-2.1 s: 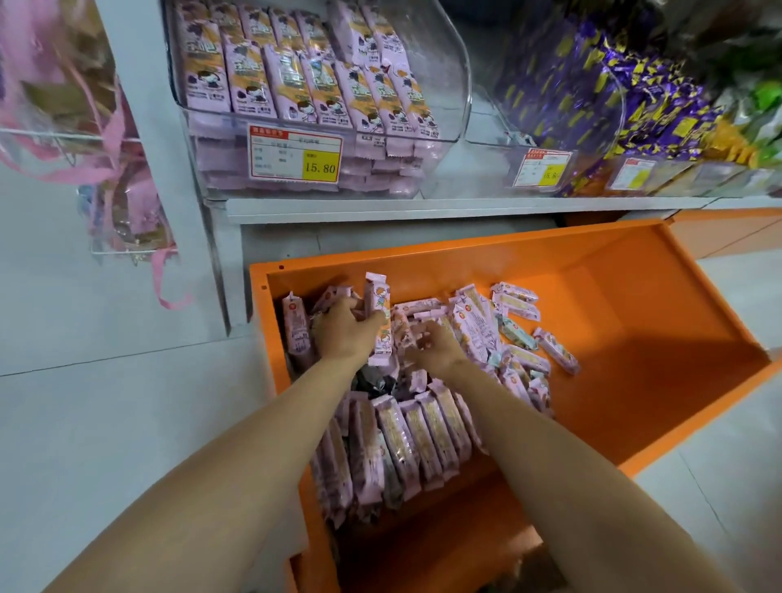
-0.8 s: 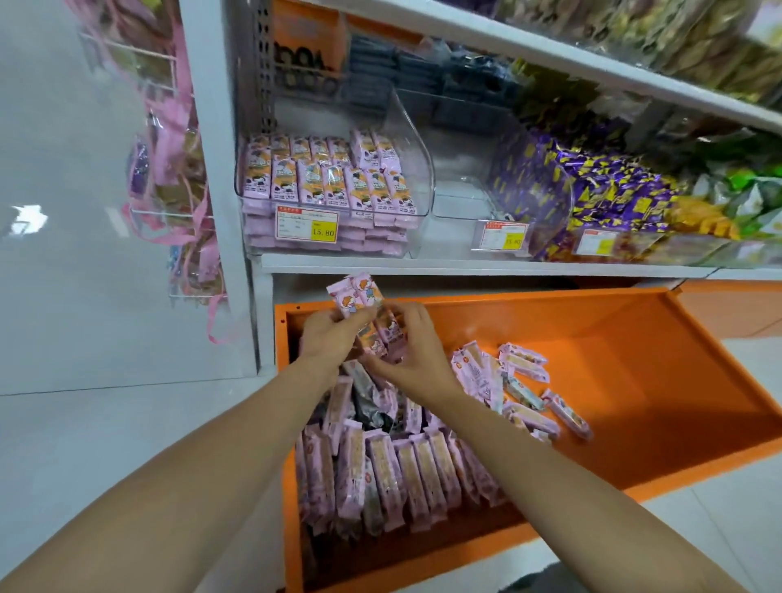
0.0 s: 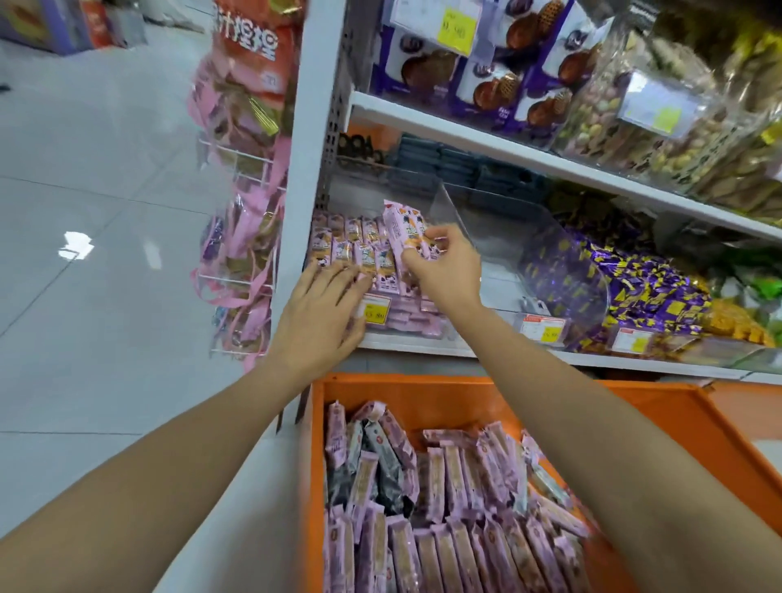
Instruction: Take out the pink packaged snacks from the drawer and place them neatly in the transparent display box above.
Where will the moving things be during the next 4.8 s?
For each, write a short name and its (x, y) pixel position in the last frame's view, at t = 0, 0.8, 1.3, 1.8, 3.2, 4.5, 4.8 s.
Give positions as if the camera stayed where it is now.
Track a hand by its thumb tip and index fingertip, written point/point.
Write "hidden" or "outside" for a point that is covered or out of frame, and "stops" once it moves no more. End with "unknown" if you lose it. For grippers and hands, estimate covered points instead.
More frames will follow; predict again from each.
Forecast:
pink snack packet: (401, 236) (372, 223) stops
pink snack packet: (420, 235) (390, 222) stops
left hand: (358, 315)/(360, 280) (354, 312)/(365, 276) (354, 314)/(364, 279) (386, 429)/(385, 419) (405, 460)/(416, 450) (415, 454)/(419, 439) (429, 449)/(417, 433)
right hand: (405, 252)/(423, 236) (369, 232)/(396, 237) (374, 232)/(399, 225) (429, 310)/(418, 307) (477, 446)/(471, 448) (442, 463)/(443, 440) (440, 474)/(438, 444)

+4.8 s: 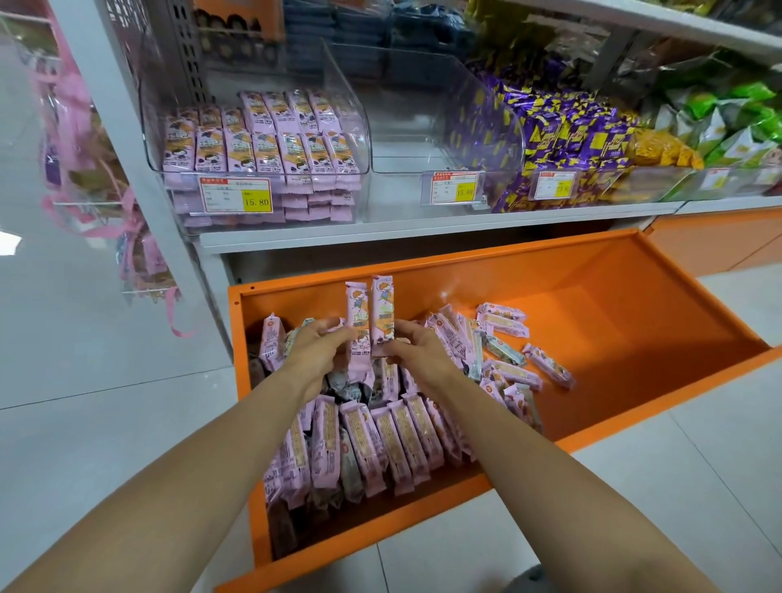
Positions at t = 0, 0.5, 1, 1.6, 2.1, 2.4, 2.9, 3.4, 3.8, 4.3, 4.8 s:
pink snack packet: (382, 311) (372, 301) (365, 260) (285, 115) (250, 97) (251, 105) (251, 109) (250, 108) (241, 111) stops
pink snack packet: (358, 325) (347, 307) (338, 262) (252, 117) (229, 107) (232, 113) (230, 114) (228, 115) (216, 111) stops
left hand: (359, 333)/(349, 323) (367, 322)/(357, 321) (360, 270)/(351, 276) (219, 222)/(223, 172) (211, 221)/(218, 162) (212, 219)/(217, 161) (211, 219)/(218, 161) (213, 223)/(221, 168) (282, 268)/(294, 256) (341, 366)/(342, 337) (347, 362)/(346, 335)
right hand: (373, 352)/(370, 327) (383, 334)/(379, 310) (345, 293)/(374, 252) (251, 122)/(281, 101) (200, 100)/(240, 83) (196, 102)/(240, 88) (202, 103)/(225, 92) (203, 116)/(220, 107) (251, 107)/(238, 112) (384, 338)/(383, 325) (387, 369)/(387, 364)

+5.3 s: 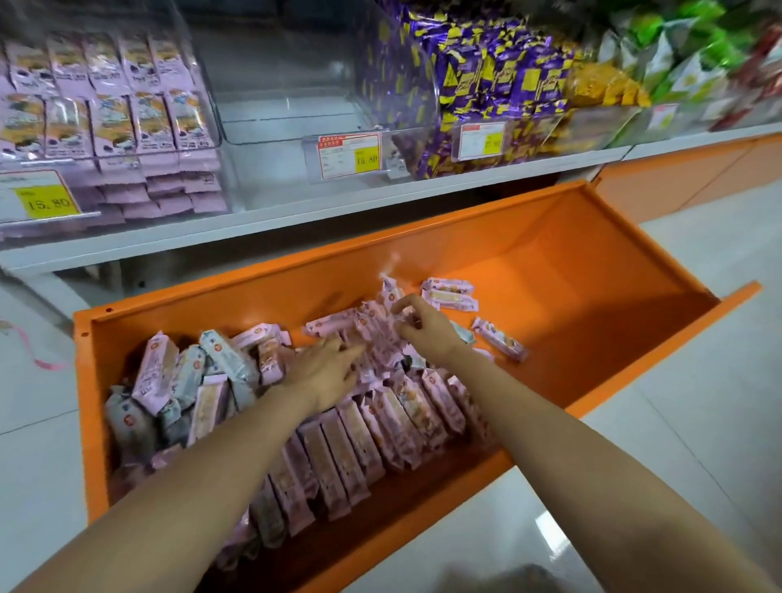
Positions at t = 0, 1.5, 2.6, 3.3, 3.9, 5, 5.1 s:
pink snack packet: hidden (263, 326) (156, 298) outside outside outside outside
pink snack packet: (393, 297) (291, 306) (191, 291) outside outside outside outside
left hand: (357, 365)/(367, 337) (260, 330)/(266, 339) (199, 326)/(204, 318) outside outside (14, 280)/(3, 213) (118, 317)/(131, 284)
right hand: (400, 322)/(396, 314) (279, 339)/(290, 316) (174, 365)/(208, 295) outside/(8, 57) outside/(11, 68) (26, 149)/outside (130, 209)/(106, 208)

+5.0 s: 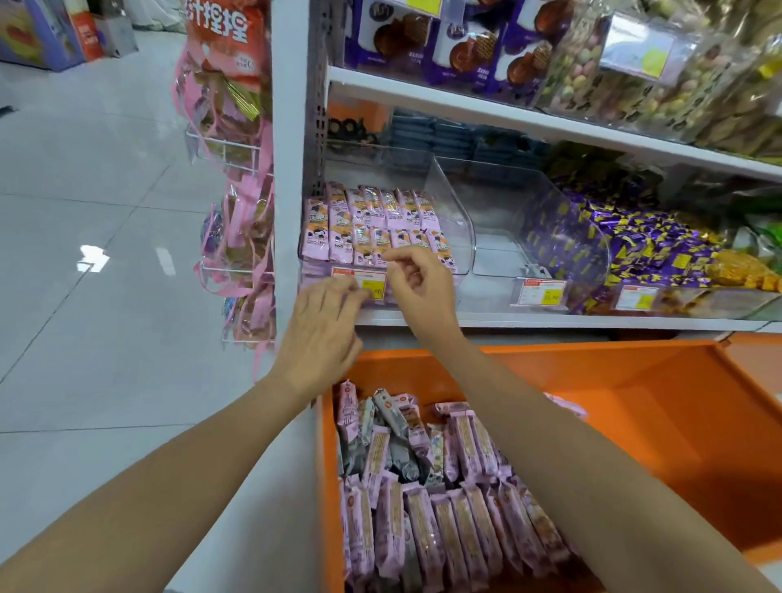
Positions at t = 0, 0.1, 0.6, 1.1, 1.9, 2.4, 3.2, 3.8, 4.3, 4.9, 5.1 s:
pink snack packet: hidden hidden (418, 419) (427, 401) (450, 415) (444, 399) (364, 273) (324, 251) (316, 248) (302, 255) (299, 257)
pink snack packet: hidden hidden hidden hidden (523, 413) (468, 395) (431, 275) (388, 228) (376, 198) (325, 183) (320, 190)
left hand: (349, 331)/(360, 293) (386, 367)/(391, 347) (396, 449)/(407, 417) (414, 411)/(414, 413) (457, 416)/(445, 425) (453, 400)/(442, 410) (366, 287)/(358, 278) (324, 266)/(308, 247) (320, 260)/(304, 245) (300, 266)/(287, 248) (297, 269)/(285, 247)
right hand: (393, 266)/(382, 261) (417, 303)/(407, 301) (414, 432)/(415, 425) (445, 427)/(450, 416) (505, 449)/(514, 427) (471, 423)/(465, 402) (440, 284)/(440, 268) (386, 235)/(401, 236) (387, 223)/(391, 203) (320, 190)/(330, 184) (317, 196)/(321, 192)

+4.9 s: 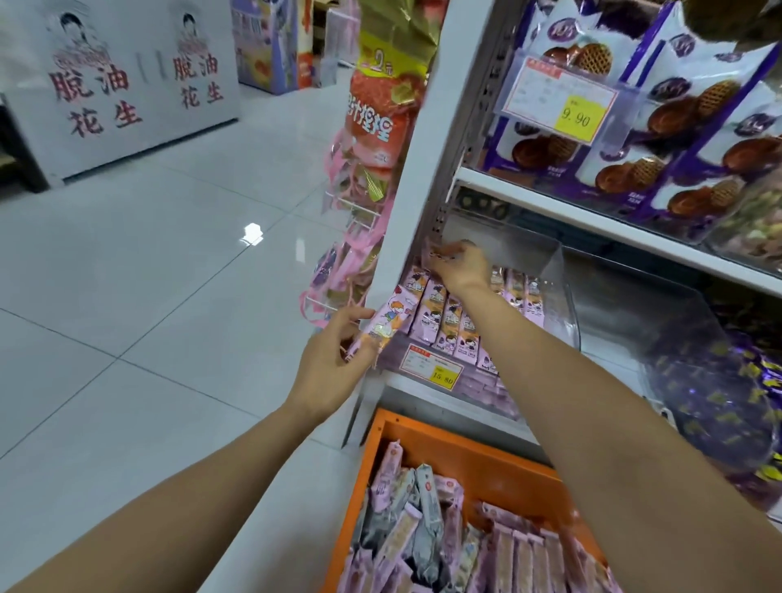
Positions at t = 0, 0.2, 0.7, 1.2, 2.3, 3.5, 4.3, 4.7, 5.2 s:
pink snack packet: (384, 324) (380, 325) (390, 323) (430, 311) (466, 291) (468, 279) hidden hidden hidden
left hand: (377, 335)/(372, 313) (374, 337)/(371, 312) (382, 337)/(380, 316) (434, 320)/(424, 297) (414, 349)/(423, 311) (432, 386)/(444, 354) (452, 550)/(461, 521) (448, 553)/(455, 525) (469, 583)/(480, 560)
right hand: (426, 257)/(438, 253) (422, 261)/(428, 256) (443, 271)/(436, 264) (438, 300)/(445, 286) (461, 298)/(474, 283) (466, 276)/(462, 262) (505, 558)/(507, 539) outside (533, 570)/(538, 564)

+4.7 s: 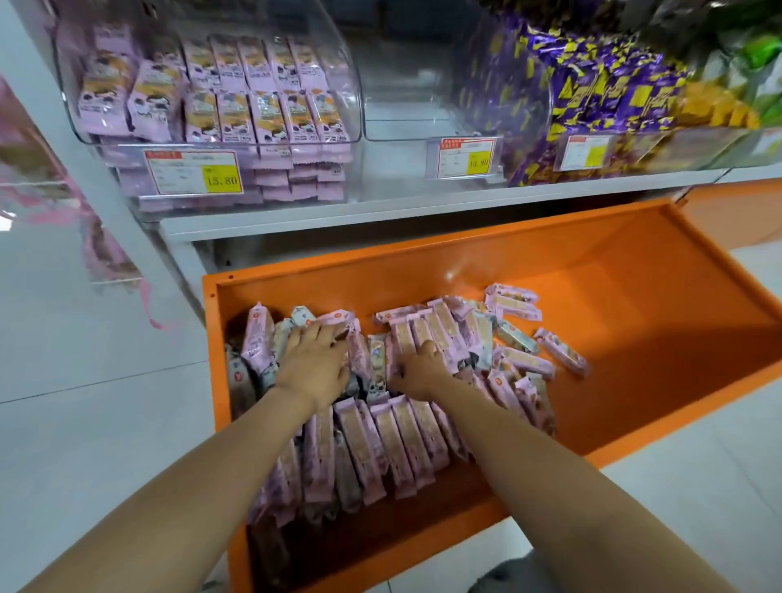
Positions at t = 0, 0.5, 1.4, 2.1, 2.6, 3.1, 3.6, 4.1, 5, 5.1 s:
pink snack packet: hidden hidden (417, 335) (405, 327) (389, 303) (361, 295) (332, 247) (248, 108) (154, 25) (150, 23)
pink snack packet: hidden (427, 304) (461, 311) (458, 311) (414, 306) (387, 292) (367, 241) (294, 99) (186, 17) (184, 17)
left hand: (350, 362)/(350, 338) (379, 370)/(383, 350) (435, 373)/(432, 347) (418, 358)/(411, 343) (404, 333)/(389, 310) (383, 306)/(370, 293) (364, 258)/(362, 251) (188, 114)/(206, 127) (167, 159)/(152, 100) (168, 162)/(153, 100)
right hand: (394, 376)/(409, 371) (425, 329)/(427, 322) (467, 325)/(466, 316) (470, 327)/(466, 315) (430, 328)/(421, 307) (394, 326)/(400, 295) (355, 302)/(379, 246) (273, 149)/(311, 92) (159, 30)/(199, 22) (141, 27)/(186, 25)

